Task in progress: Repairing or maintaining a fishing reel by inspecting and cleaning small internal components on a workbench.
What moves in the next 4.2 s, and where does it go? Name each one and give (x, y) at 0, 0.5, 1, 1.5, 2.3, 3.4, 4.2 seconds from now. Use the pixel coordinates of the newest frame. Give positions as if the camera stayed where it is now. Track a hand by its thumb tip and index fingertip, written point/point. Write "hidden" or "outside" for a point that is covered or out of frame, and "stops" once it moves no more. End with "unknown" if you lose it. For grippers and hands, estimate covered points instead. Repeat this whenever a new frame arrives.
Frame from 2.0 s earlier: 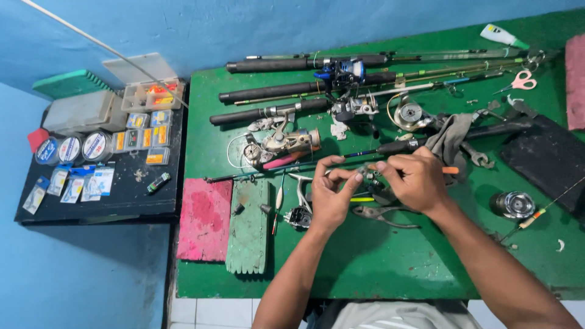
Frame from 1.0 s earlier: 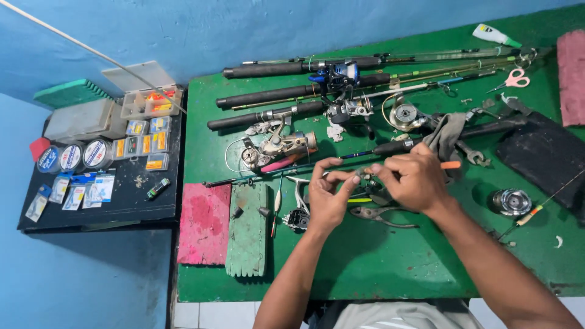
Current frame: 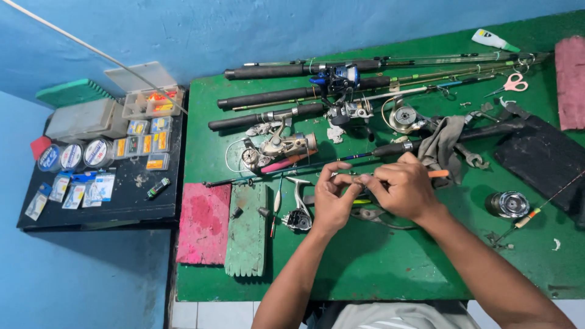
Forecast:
orange toothbrush: (404, 177) (423, 159) (373, 191) stops
small round metal reel gear: (356, 178) (348, 169) (340, 166) (342, 170) stops
left hand: (364, 183)/(349, 167) (345, 172)/(344, 159) (339, 167)/(337, 163) (342, 170)/(341, 164) stops
right hand: (360, 177)/(385, 190) (396, 151)/(402, 155) (362, 183)/(356, 183) (360, 180)/(353, 178) (360, 178)/(355, 179) (362, 174)/(360, 177) (358, 181)/(357, 184)

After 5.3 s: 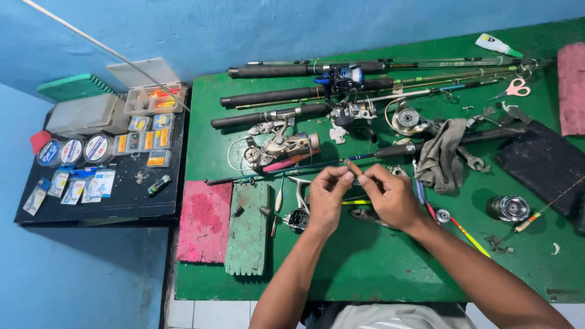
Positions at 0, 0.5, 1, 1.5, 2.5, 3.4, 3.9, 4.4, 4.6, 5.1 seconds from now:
orange toothbrush: (378, 193) (379, 193) (377, 196) (377, 192) (387, 180) (394, 174) (403, 183) (402, 180) (399, 182) (394, 186)
left hand: (352, 174)/(349, 169) (347, 171)/(345, 166) (344, 170)/(342, 164) (346, 171)/(344, 166) (346, 168)/(346, 158) (349, 170)/(348, 163) (355, 176)/(353, 171) (349, 175)/(348, 169) (359, 179)/(357, 174) (362, 182)/(359, 178)
right hand: (363, 178)/(363, 184) (362, 180)/(365, 187) (361, 185)/(364, 191) (361, 180)/(363, 186) (366, 174)/(366, 171) (389, 159)/(377, 169) (369, 175)/(388, 190) (368, 173)/(388, 189) (364, 178)/(384, 190) (356, 182)/(379, 195)

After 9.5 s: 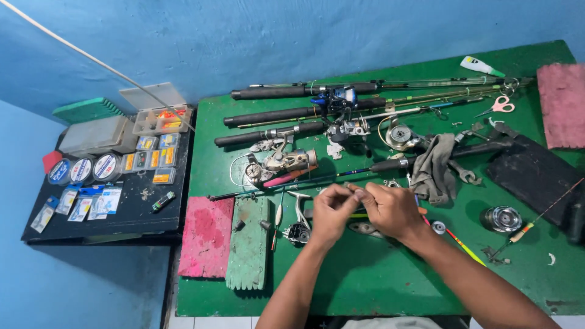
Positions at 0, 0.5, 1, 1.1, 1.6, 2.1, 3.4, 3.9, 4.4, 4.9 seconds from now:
left hand: (360, 196)/(354, 198) (350, 191)/(347, 189) (355, 193)/(352, 189) (354, 192)/(351, 188) (352, 191)/(349, 187) (354, 193)/(353, 187) (351, 188)/(349, 185) (356, 192)/(353, 188) (352, 188)/(350, 182) (346, 189)/(345, 183)

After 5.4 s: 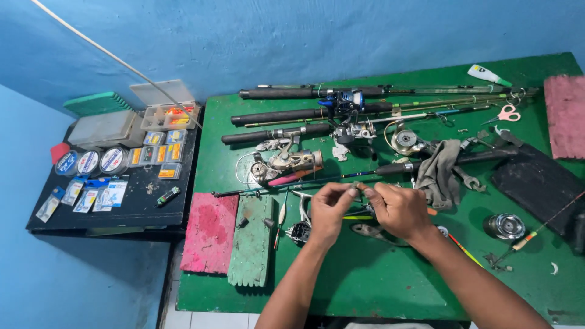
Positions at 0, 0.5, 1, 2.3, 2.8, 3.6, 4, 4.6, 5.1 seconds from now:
orange toothbrush: (396, 198) (395, 199) (393, 200) (401, 189) (405, 187) (419, 184) (417, 187) (490, 150) (475, 168)
small round metal reel gear: (355, 188) (353, 188) (353, 189) (361, 191) (362, 199) (368, 203) (364, 203) (348, 185) (350, 184)
left hand: (356, 191)/(353, 188) (352, 191)/(349, 187) (355, 192)/(352, 188) (364, 197)/(360, 186) (365, 203)/(368, 192) (365, 206)/(365, 195) (366, 204)/(366, 191) (351, 190)/(351, 176) (347, 186)/(348, 177)
right hand: (368, 189)/(385, 205) (367, 191)/(386, 206) (367, 192)/(384, 206) (366, 187)/(385, 199) (363, 197)/(384, 188) (370, 196)/(394, 187) (366, 201)/(387, 193) (492, 138)/(496, 131) (457, 147)/(470, 151)

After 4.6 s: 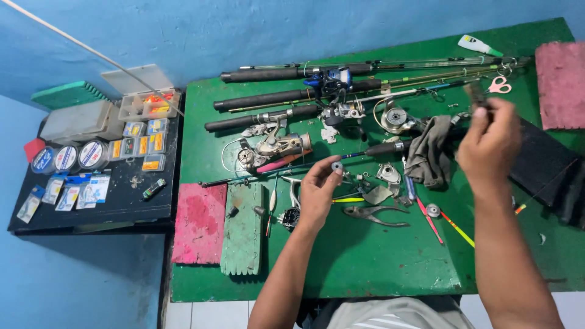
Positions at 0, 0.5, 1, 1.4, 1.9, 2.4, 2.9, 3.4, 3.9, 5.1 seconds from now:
orange toothbrush: (482, 123) (466, 143) stops
small round metal reel gear: (337, 167) (340, 166) (338, 162) (353, 168) (352, 173) hidden hidden hidden hidden hidden
grey cleaning rag: (429, 152) (428, 150) (439, 139) (375, 174) (365, 177) (362, 181) (366, 182) (361, 184) (366, 189) (361, 187)
left hand: (340, 172)/(340, 158) (337, 168)/(337, 159) (336, 166)/(334, 157) (352, 173)/(347, 162) (359, 179)/(351, 162) (351, 173)/(341, 158) (360, 179)/(351, 165) (349, 172)/(338, 158) (355, 177)/(346, 161) (355, 174)/(349, 164)
right hand: (484, 110)/(488, 103) (448, 122)/(461, 125) (467, 127)/(468, 124) (373, 170)/(366, 162) (368, 171)/(360, 169) (362, 175)/(350, 164) (372, 167)/(362, 166) (358, 175)/(349, 165) (367, 170)/(358, 164) (363, 167)/(356, 162)

